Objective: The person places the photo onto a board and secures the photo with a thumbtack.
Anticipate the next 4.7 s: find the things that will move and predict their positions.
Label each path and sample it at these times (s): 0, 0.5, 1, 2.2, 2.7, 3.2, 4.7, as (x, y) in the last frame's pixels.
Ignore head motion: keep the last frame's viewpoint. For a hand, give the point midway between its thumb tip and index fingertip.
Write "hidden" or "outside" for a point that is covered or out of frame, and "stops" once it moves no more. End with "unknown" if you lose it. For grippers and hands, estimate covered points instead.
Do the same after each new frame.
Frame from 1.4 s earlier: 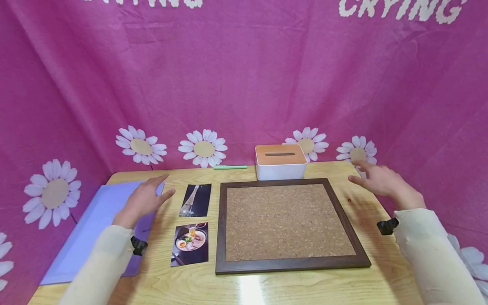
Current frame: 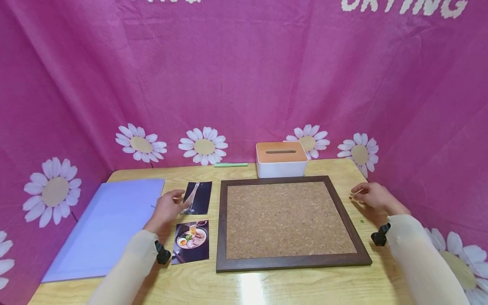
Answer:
Eiffel Tower photo: (197, 197) (197, 198) (195, 199) (198, 195) (213, 199) (231, 207) (247, 217)
red thumbtack: (351, 197) (351, 198) (351, 198) (337, 184) (321, 182) (303, 185) (254, 199)
left hand: (193, 194) (194, 198) (194, 201) (195, 195) (210, 199) (227, 207) (243, 219)
right hand: (350, 193) (348, 197) (350, 196) (337, 183) (321, 182) (304, 184) (258, 197)

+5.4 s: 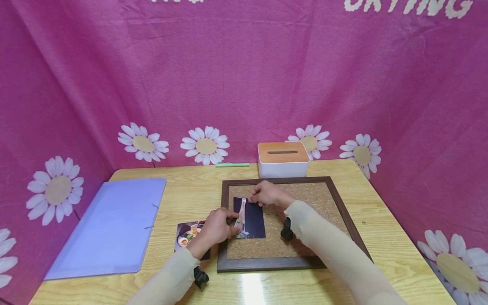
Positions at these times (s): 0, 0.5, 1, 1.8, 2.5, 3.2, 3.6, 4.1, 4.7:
left hand: (244, 220) (244, 220) (244, 220) (244, 221) (225, 212) (192, 219) (185, 227) (186, 232) (185, 237)
right hand: (252, 198) (253, 197) (252, 198) (256, 195) (278, 187) (308, 187) (326, 189) (345, 191) (356, 208)

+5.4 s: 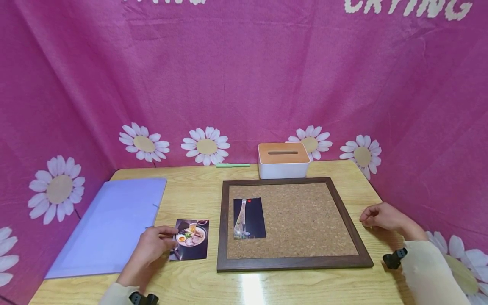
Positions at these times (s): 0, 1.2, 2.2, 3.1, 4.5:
ramen bowl photo: (190, 240) (199, 217) (255, 210) (286, 214) (297, 218)
green thumbtack: (362, 221) (352, 197) (321, 183) (309, 185) (297, 201)
left hand: (184, 235) (191, 212) (245, 204) (278, 206) (285, 214)
right hand: (360, 220) (349, 194) (321, 185) (310, 184) (297, 200)

